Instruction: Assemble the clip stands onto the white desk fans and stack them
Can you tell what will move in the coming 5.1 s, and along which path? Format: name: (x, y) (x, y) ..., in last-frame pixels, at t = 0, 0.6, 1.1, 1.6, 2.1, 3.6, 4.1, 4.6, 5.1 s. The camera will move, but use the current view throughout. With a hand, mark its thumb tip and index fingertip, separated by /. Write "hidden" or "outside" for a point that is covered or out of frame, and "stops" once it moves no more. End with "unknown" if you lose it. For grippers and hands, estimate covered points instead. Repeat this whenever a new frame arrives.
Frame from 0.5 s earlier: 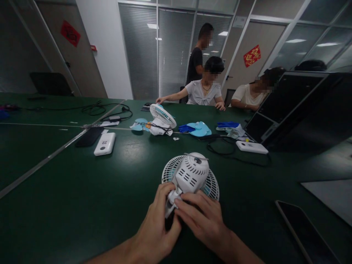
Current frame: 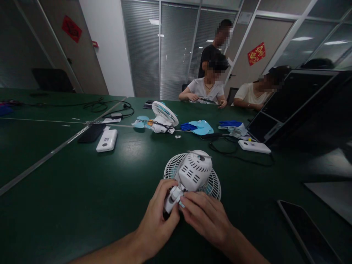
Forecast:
white plastic stand bracket: (173, 199) (182, 208) (186, 211) (187, 211) (185, 210) (184, 211) (184, 208) stops
light blue screw knob: (181, 204) (205, 212) (209, 207) (212, 215) (205, 215) (196, 210) stops
left hand: (178, 204)/(182, 189) (184, 209)/(181, 199) (189, 229)/(187, 197) (194, 235)/(189, 202) (191, 230)/(187, 206) (182, 222)/(187, 201) (184, 219)/(187, 202) stops
right hand: (188, 206)/(181, 201) (208, 214)/(203, 207) (212, 213)/(207, 205) (215, 222)/(212, 216) (211, 218)/(210, 223) (199, 206)/(199, 216) (201, 214)/(196, 210) (198, 214)/(197, 208) (197, 213)/(201, 205)

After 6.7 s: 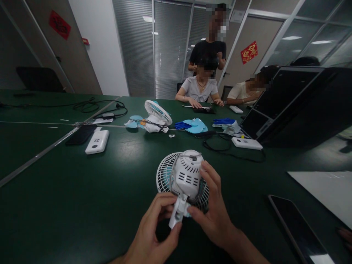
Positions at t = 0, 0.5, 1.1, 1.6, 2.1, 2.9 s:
left hand: (177, 224)/(181, 207) (178, 223)/(182, 207) (177, 220)/(181, 207) (175, 218)/(178, 204) stops
right hand: (192, 200)/(200, 172) (185, 214)/(196, 178) (194, 207)/(190, 209) (190, 215)/(186, 209) (192, 214)/(187, 210) (190, 212)/(187, 214)

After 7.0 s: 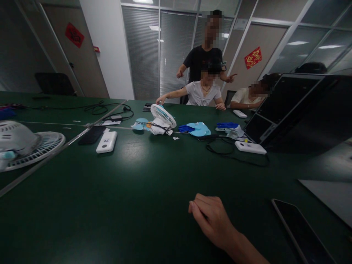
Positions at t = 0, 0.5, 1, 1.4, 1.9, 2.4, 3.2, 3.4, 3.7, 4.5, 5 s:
white desk fan with blue cap: hidden hidden (132, 188) (170, 170) stops
white plastic stand bracket: hidden hidden hidden hidden hidden (171, 234) (147, 210) (152, 211) (155, 207) (159, 199) (162, 201)
white screw knob: hidden hidden (106, 239) (179, 224) (193, 226) (201, 179) (192, 193) (192, 193) (191, 194) (192, 198) (180, 194)
right hand: (193, 203)/(192, 215) (192, 204)/(191, 218) (192, 208)/(188, 217) (184, 227)/(183, 212) (194, 225)/(193, 218) (197, 182)/(202, 182) (189, 195)/(191, 195) (188, 195)/(190, 194) (187, 196)/(186, 186) (187, 200)/(185, 192) (180, 198)/(176, 188)

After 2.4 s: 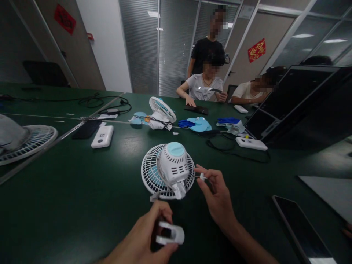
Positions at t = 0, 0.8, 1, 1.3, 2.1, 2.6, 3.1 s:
white plastic stand bracket: (171, 234) (146, 210) (151, 210) (154, 206) (158, 198) (162, 200) (163, 200)
white screw knob: (202, 177) (193, 191) (193, 191) (192, 193) (194, 197) (181, 193) (172, 192)
left hand: (171, 248)/(171, 228) (156, 208)/(153, 199) (161, 209)/(154, 205) (163, 207)/(152, 201) (162, 209)/(158, 196) (166, 215)/(160, 198) (164, 216)/(162, 196)
right hand: (198, 180)/(203, 179) (189, 193)/(192, 193) (189, 193)/(190, 192) (188, 195)/(187, 184) (188, 199)/(186, 191) (181, 197)/(177, 187) (176, 196)/(169, 186)

